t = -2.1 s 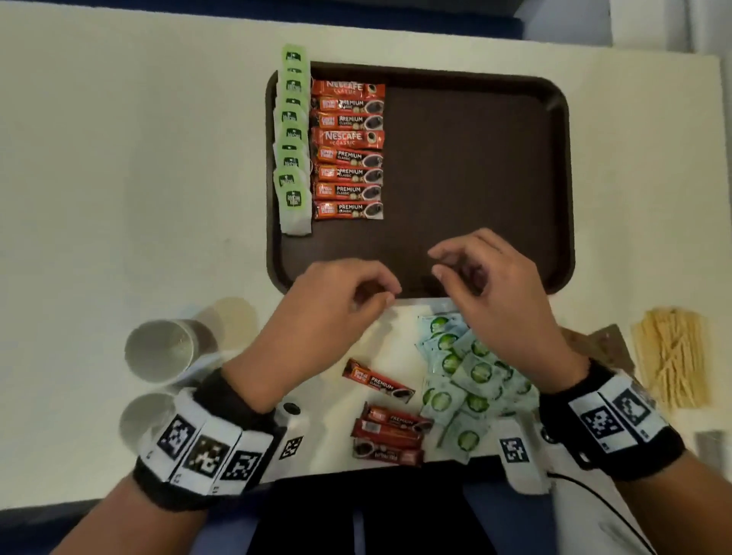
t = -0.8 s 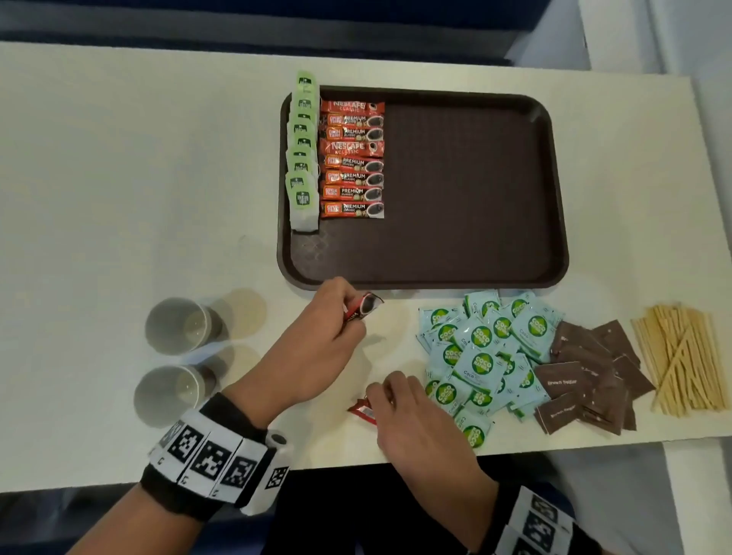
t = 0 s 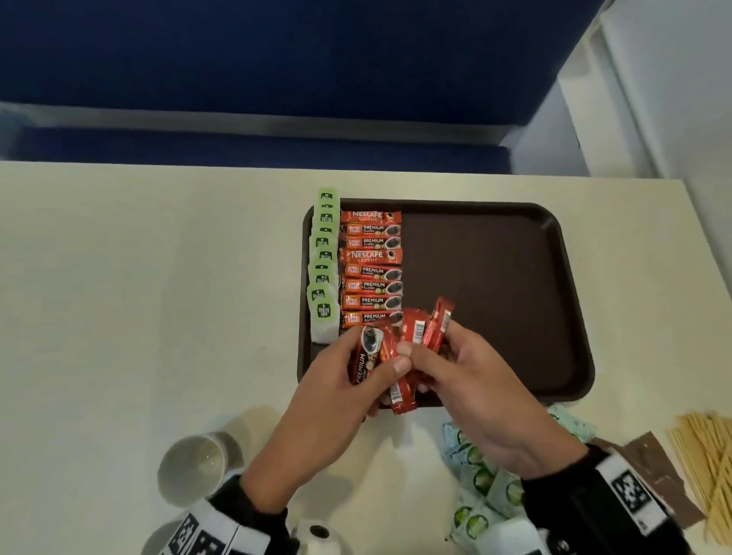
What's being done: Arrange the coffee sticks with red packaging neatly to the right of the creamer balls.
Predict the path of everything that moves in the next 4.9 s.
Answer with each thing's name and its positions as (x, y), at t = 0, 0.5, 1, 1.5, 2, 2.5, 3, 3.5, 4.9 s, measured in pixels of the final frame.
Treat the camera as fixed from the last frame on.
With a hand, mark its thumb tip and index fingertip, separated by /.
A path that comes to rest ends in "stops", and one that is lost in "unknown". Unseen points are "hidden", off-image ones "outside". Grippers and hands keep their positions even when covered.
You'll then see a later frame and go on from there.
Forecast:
red coffee stick: (436, 328) (445, 326) (419, 301) (403, 310) (389, 333) (373, 341) (371, 337) stops
red coffee stick: (413, 339) (413, 371) (359, 372) (357, 368) (326, 372) (304, 378) (298, 380) (327, 364) (376, 323)
red coffee stick: (398, 378) (377, 320) hidden hidden hidden hidden hidden hidden (332, 324)
red coffee stick: (366, 356) (363, 325) (342, 317) (344, 310) (309, 320) (280, 326) (274, 328) (293, 327) (320, 331)
left hand: (405, 354)/(402, 337) (402, 315)/(402, 326) (370, 302)/(368, 312) (378, 301)/(375, 309) (335, 299)/(341, 322) (310, 302)/(314, 327) (305, 305)/(310, 337) (314, 315)/(324, 310) (363, 316)/(362, 342)
right hand: (403, 338)/(395, 326) (411, 352)/(412, 341) (431, 306)/(410, 281) (432, 310)/(423, 297) (394, 348)/(395, 326) (383, 356)/(385, 335) (380, 350)/(382, 328) (359, 337)/(361, 331) (371, 352)/(381, 324)

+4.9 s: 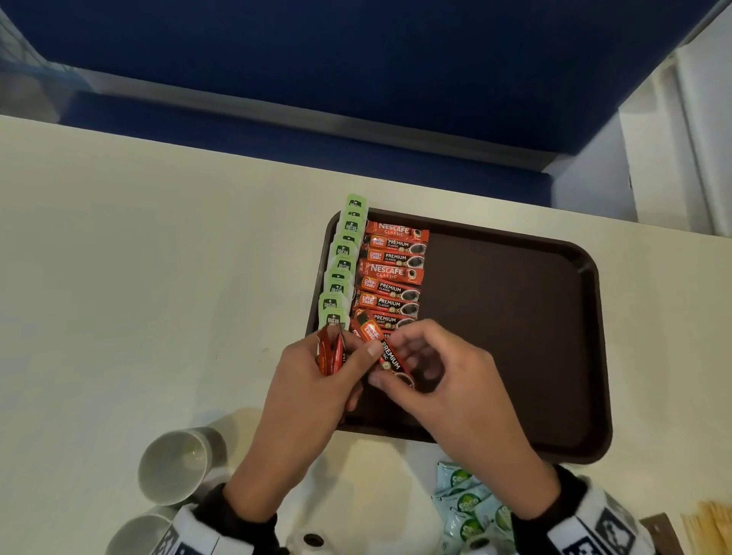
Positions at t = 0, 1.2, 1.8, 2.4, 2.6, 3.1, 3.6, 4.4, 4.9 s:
red coffee stick: (384, 351) (374, 375) stops
red coffee stick: (337, 351) (288, 339) (341, 354) (376, 364) (383, 383) (385, 391) (372, 391) stops
red coffee stick: (324, 352) (276, 342) (317, 348) (307, 348) (323, 356) (324, 376) (322, 372) (318, 366) (390, 354)
left hand: (373, 339)/(367, 366) (319, 318)/(327, 341) (359, 321)/(368, 333) (354, 332)/(354, 343) (376, 350)/(373, 355) (374, 384)/(363, 379) (338, 343)/(334, 347) (318, 316)/(363, 322) (353, 343)/(345, 323)
right hand: (374, 379)/(390, 352) (378, 390)/(383, 367) (353, 389)/(364, 363) (401, 361)/(399, 348) (389, 372)/(381, 337) (385, 406)/(387, 385) (379, 407)/(386, 386) (370, 386)/(368, 372) (400, 374)/(407, 360)

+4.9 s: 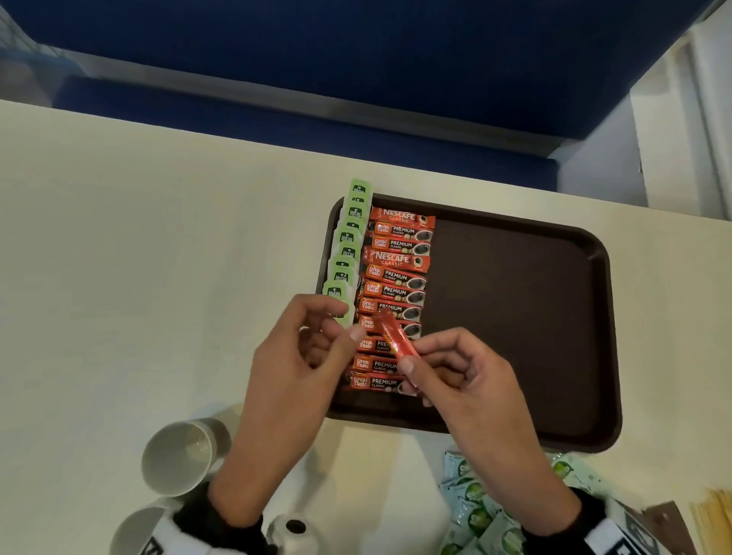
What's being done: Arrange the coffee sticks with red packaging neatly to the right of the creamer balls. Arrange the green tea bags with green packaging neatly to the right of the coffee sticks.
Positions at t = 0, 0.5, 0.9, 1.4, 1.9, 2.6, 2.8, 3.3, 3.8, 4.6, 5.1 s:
red coffee stick: (398, 343) (383, 347) (387, 361) (385, 388) (380, 401) stops
bunch of green tea bags: hidden hidden hidden hidden hidden hidden hidden (483, 550) (483, 550) outside (491, 537)
left hand: (360, 332)/(352, 312) (397, 364)/(380, 342) (360, 353)/(369, 344) (360, 386)/(361, 364) (352, 398)/(348, 360) (355, 392)/(347, 360) (359, 379)/(348, 351) (420, 386)/(423, 375) (509, 482)/(507, 456) (517, 548)/(480, 452) (532, 552)/(497, 489)
right hand: (409, 363)/(415, 349) (418, 367)/(393, 342) (406, 379)/(401, 349) (398, 406)/(398, 385) (398, 410)/(396, 392) (402, 409)/(401, 391) (402, 410)/(402, 390) (498, 406)/(496, 385) (622, 552)/(647, 525) outside outside/(534, 533)

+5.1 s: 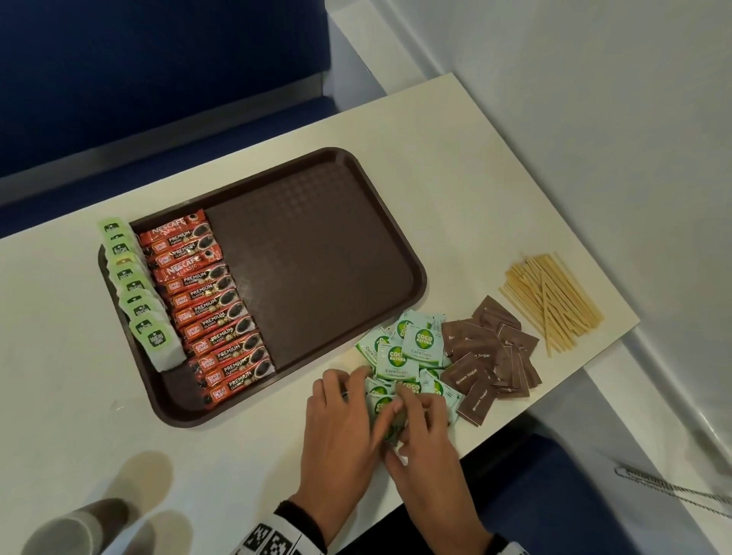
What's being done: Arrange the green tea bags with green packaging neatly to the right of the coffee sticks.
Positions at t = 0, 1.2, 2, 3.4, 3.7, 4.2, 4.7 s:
bunch of green tea bags: (385, 410) (327, 375) (238, 303) (161, 285) (164, 284) (160, 284) (177, 275)
green tea bag: hidden hidden (241, 277) (229, 212) (230, 212) (225, 212) (212, 203)
green tea bag: hidden hidden hidden (138, 253) (141, 251) (137, 251) (153, 237)
left hand: (396, 399)/(370, 376) (323, 338)/(315, 349) (220, 253)/(218, 257) (129, 241)/(132, 239) (131, 239)/(133, 237) (124, 240)/(124, 238) (144, 225)/(154, 225)
right hand: (380, 444)/(395, 385) (361, 370)/(376, 324) (251, 269)/(246, 264) (234, 207)/(240, 183) (230, 219)/(229, 203) (224, 220)/(225, 203) (160, 243)/(165, 225)

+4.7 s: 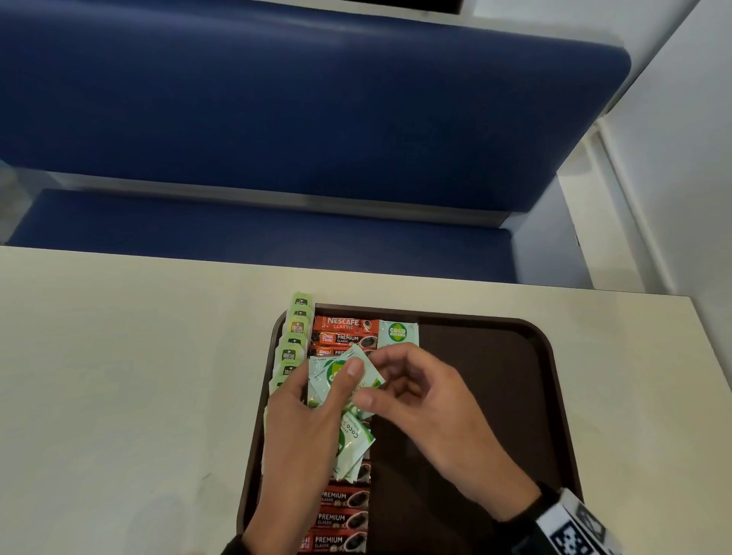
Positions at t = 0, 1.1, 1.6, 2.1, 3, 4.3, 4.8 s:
bunch of green tea bags: (345, 412) (338, 420) (337, 419) (337, 418) (359, 416) (340, 391) (335, 390)
green tea bag: (353, 375) (400, 350) (399, 350) (398, 348) hidden (395, 343) (395, 343)
green tea bag: hidden (329, 383) (330, 383) (331, 381) (378, 350) (399, 369) (397, 363)
left hand: (354, 362)/(355, 355) (340, 378)/(342, 372) (339, 376)/(341, 371) (341, 372)/(343, 368) (376, 356)/(376, 342) (347, 348)/(339, 336) (340, 350)/(333, 338)
right hand: (361, 394)/(368, 366) (414, 353)/(426, 346) (401, 361)/(420, 339) (397, 360)/(415, 337) (402, 356)/(401, 355) (400, 377)/(406, 352) (397, 372)/(401, 347)

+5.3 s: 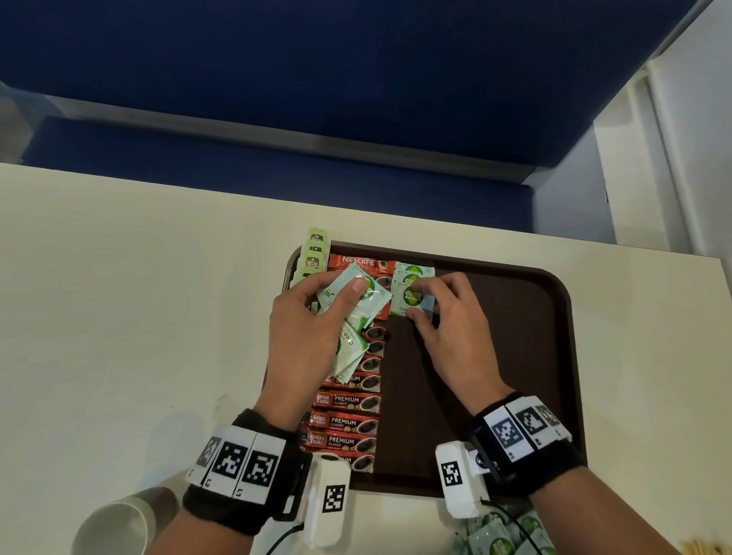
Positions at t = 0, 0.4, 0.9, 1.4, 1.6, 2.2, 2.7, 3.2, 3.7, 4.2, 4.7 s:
bunch of green tea bags: (352, 320) (360, 322) (364, 326) (358, 327) (356, 327) (359, 328) (376, 338) (376, 345) (359, 343) stops
green tea bag: (358, 294) (368, 294) (423, 289) (413, 314) (412, 312) (410, 303) stops
green tea bag: hidden hidden hidden (361, 300) (359, 300) (363, 304) (401, 298) (405, 304) (418, 332) (408, 318) (408, 319)
left hand: (360, 281)/(352, 270) (372, 281)/(364, 273) (369, 279)/(368, 277) (361, 280)/(360, 276) (359, 281)/(357, 277) (365, 283)/(363, 281) (394, 285)/(392, 282) (404, 298)/(397, 291) (376, 295)/(376, 289) (365, 293)/(365, 289) (361, 284)/(362, 284)
right hand: (412, 309)/(414, 284) (418, 284)/(419, 271) (441, 288)/(440, 279) (424, 302)/(420, 296) (420, 299)/(418, 294) (417, 289)/(417, 286) (424, 295)/(423, 289) (422, 292)/(423, 266) (428, 325)/(426, 315) (418, 310)/(414, 298) (416, 301)/(414, 292)

